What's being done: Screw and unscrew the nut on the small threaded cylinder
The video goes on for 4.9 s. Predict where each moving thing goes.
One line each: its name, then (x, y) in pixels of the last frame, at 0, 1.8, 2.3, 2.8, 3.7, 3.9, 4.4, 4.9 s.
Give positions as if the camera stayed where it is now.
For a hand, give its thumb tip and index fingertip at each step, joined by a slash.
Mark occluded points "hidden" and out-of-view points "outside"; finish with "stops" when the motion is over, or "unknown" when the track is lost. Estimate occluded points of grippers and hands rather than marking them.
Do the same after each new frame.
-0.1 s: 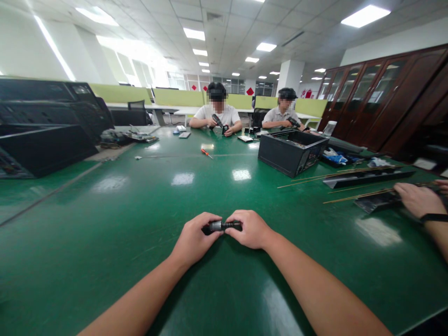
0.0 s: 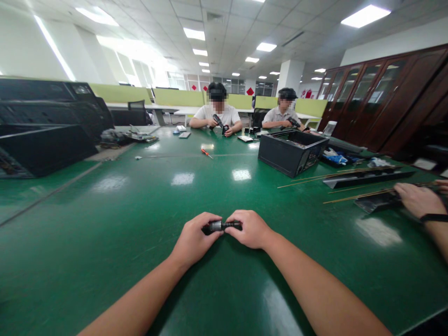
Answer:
small gray metal cylinder with threaded shaft: (216, 226) (144, 241) hidden hidden hidden hidden hidden (154, 235)
left hand: (221, 231)/(222, 222) (150, 245)/(152, 236) unknown
right hand: (227, 231)/(226, 226) (244, 205)/(244, 205) (239, 212)/(238, 208) (238, 209)/(236, 205) (234, 218)/(234, 209) (235, 219)/(235, 210) (236, 219)/(235, 211) (237, 220)/(235, 206)

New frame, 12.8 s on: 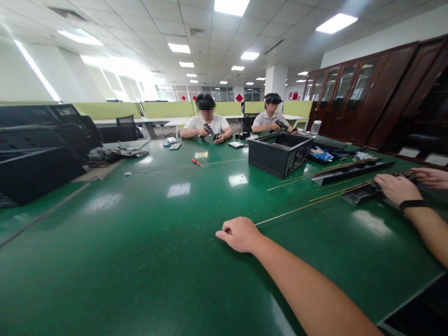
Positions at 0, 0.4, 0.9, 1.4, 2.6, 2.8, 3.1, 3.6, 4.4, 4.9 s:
small gray metal cylinder with threaded shaft: hidden hidden hidden (143, 248) (207, 236) stops
right hand: (216, 234)/(224, 238) (214, 238)/(222, 240) (212, 242)/(220, 242) (213, 243)/(221, 243) (219, 239)/(215, 232) stops

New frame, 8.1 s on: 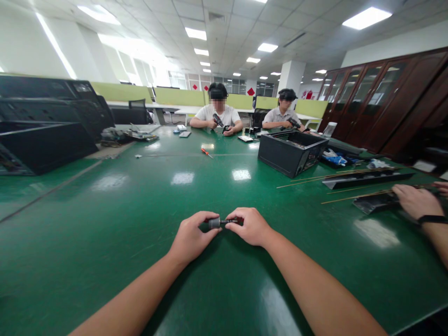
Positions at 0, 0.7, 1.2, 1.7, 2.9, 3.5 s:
right hand: (227, 226)/(225, 223) (228, 225)/(226, 222) (229, 224)/(227, 222) (230, 224)/(228, 221) (234, 223)/(232, 221) (236, 222)/(235, 219)

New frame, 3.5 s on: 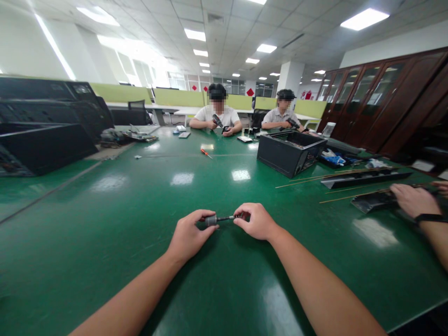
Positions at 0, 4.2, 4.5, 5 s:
small gray metal cylinder with threaded shaft: (211, 220) (148, 236) (213, 218) (213, 221)
left hand: (216, 225)/(215, 216) (173, 237)/(166, 224) (221, 224)/(221, 211) (219, 227)/(218, 218)
right hand: (235, 221)/(234, 219) (235, 219)/(232, 212) (237, 225)/(229, 208) (230, 224)/(224, 214)

